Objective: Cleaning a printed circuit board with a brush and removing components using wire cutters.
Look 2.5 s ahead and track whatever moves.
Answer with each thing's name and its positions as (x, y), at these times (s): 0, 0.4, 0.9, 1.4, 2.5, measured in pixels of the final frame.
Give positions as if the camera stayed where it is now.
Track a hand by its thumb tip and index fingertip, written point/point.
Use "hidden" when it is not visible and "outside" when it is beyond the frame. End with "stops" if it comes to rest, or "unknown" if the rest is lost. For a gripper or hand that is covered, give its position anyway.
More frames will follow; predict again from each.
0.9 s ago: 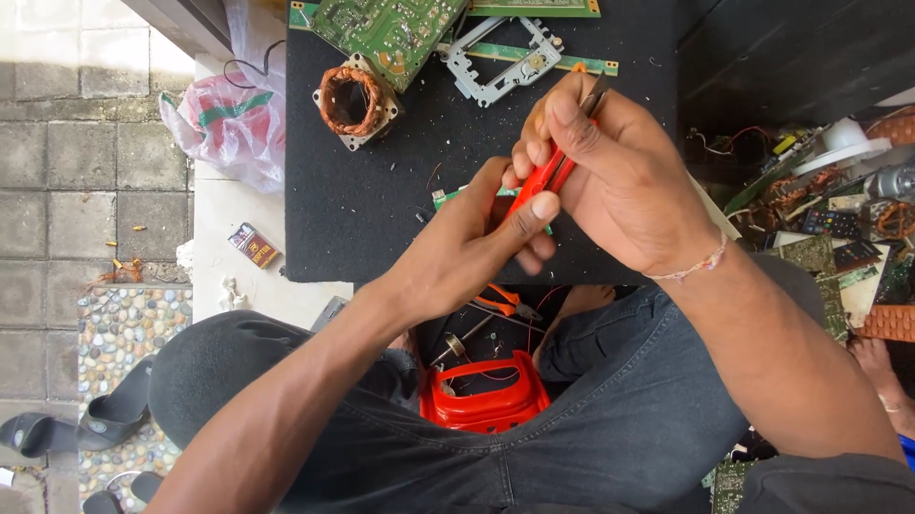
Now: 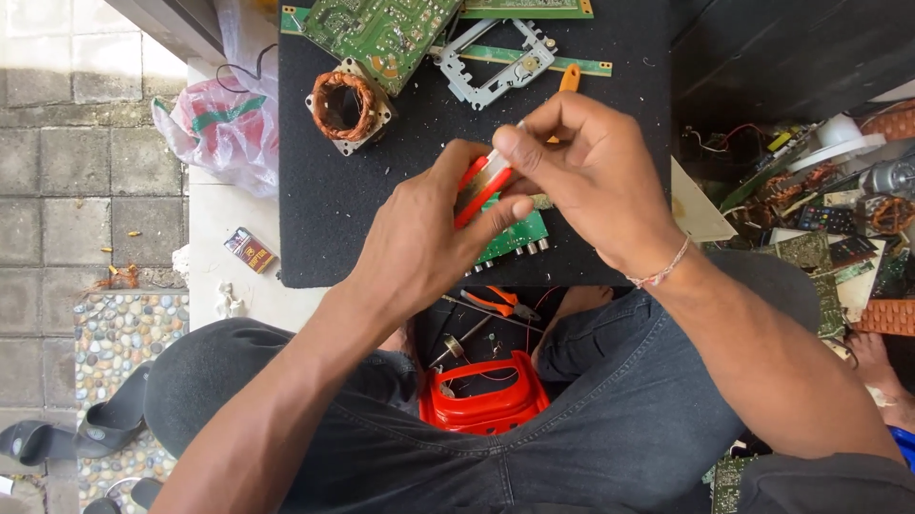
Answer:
red-handled cutter: (483, 188) (439, 205) (401, 230) (399, 235) (404, 242)
left hand: (525, 203)/(480, 185) (454, 198)/(445, 197) (450, 213)/(441, 224) (446, 199)/(441, 195) (454, 210)/(449, 198)
right hand: (501, 138)/(518, 149) (530, 149)/(537, 135) (497, 178)/(500, 165) (473, 189)/(496, 174) (482, 184)/(514, 195)

